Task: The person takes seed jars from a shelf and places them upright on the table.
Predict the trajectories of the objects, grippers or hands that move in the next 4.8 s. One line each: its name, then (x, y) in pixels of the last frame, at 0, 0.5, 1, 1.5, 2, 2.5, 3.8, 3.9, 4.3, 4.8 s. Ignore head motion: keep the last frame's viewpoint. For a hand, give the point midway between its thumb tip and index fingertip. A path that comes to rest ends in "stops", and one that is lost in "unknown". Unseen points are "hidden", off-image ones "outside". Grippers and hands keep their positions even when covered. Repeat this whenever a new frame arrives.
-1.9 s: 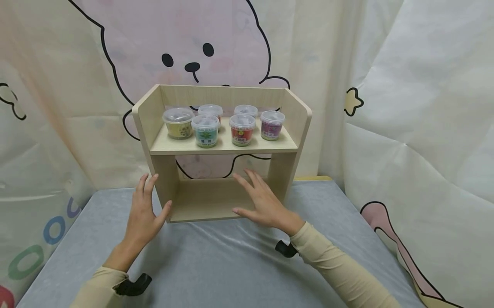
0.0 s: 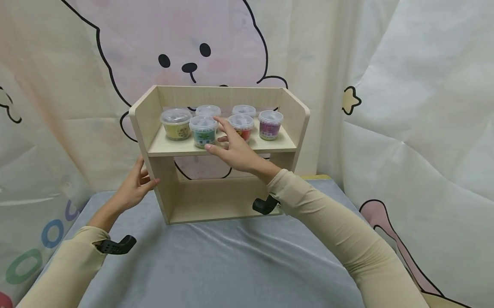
seed jar with green label: (204, 132) (202, 132) (199, 134) (200, 134) (195, 146) (197, 163) (189, 210) (187, 212) (176, 222) (175, 225)
right hand: (212, 130) (207, 119) (202, 122) (203, 124) (198, 136) (201, 157) (192, 208) (190, 210) (179, 220) (178, 223)

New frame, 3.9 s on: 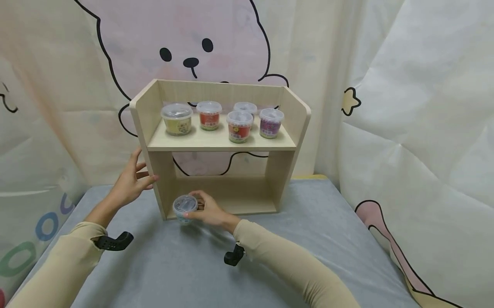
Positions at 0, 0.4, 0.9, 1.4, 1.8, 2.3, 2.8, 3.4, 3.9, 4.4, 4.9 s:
seed jar with green label: (185, 208) (174, 218) stops
right hand: (188, 206) (177, 215) (176, 219) (188, 210) (207, 198) (234, 185) (249, 168) (260, 144) (257, 127) (252, 121) (247, 116)

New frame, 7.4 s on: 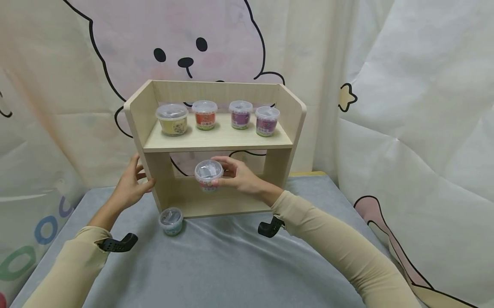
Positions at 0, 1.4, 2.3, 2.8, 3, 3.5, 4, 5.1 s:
seed jar with red label: (208, 175) (199, 203) (195, 218) stops
right hand: (215, 171) (204, 201) (200, 216) (200, 217) (201, 217) (221, 203) (239, 172) (281, 112)

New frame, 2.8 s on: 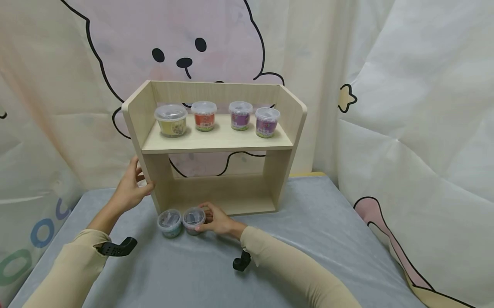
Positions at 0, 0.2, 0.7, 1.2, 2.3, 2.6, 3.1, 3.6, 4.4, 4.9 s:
seed jar with purple label: (266, 121) (266, 121) (266, 121) (266, 121) (266, 121) (266, 122) (266, 122) (264, 123) (255, 131) (244, 157)
right hand: (199, 219) (201, 219) (221, 205) (239, 173) (281, 113) (279, 107) (274, 110) (271, 113) (262, 123) (251, 148)

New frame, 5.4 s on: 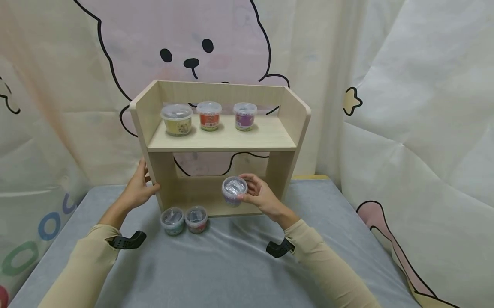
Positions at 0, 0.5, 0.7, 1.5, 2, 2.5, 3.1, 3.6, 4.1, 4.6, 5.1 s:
seed jar with purple label: (234, 190) (223, 211) (220, 215) stops
right hand: (239, 187) (228, 210) (225, 213) (224, 214) (224, 214) (225, 212) (231, 194) (223, 175) (215, 141) (200, 120) (187, 111)

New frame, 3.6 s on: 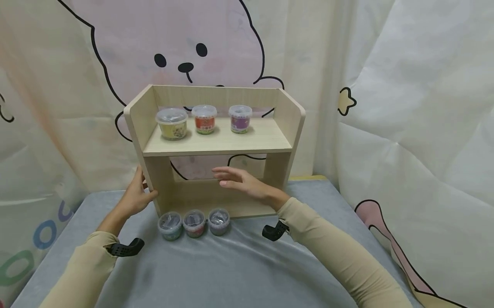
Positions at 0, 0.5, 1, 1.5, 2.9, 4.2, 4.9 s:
wide seed jar with yellow label: (172, 123) (172, 123) (172, 123) (172, 123) (168, 131) (211, 153) (237, 185)
right hand: (220, 177) (210, 144) (195, 124) (182, 115) (172, 122) (219, 147) (244, 182)

